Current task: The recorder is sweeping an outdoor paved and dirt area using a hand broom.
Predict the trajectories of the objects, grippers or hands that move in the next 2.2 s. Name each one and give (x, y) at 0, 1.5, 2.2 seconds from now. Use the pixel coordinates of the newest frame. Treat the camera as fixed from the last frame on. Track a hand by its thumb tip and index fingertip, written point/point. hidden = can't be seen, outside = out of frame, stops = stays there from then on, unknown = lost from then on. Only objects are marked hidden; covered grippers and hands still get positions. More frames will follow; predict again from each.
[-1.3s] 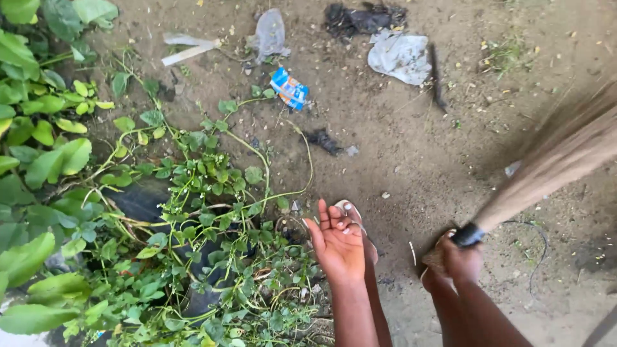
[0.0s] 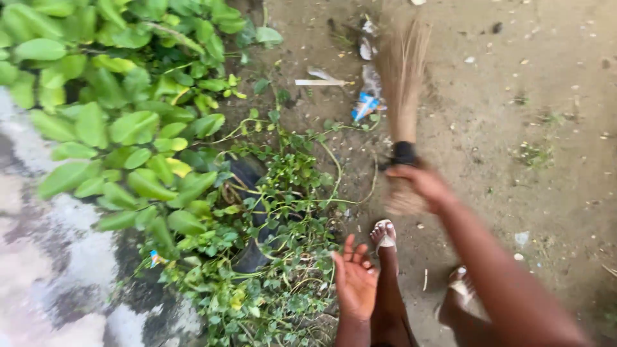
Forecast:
straw hand broom: (404, 116) (420, 16) (481, 15)
blue and orange wrapper: (365, 106) (283, 27) (283, 27)
crumpled white plastic bag: (366, 46) hidden outside
left hand: (332, 255)/(350, 238) (440, 188)/(439, 183) (419, 133)/(420, 130)
right hand: (391, 173)/(394, 169) (438, 50)/(448, 27) (538, 42)/(539, 16)

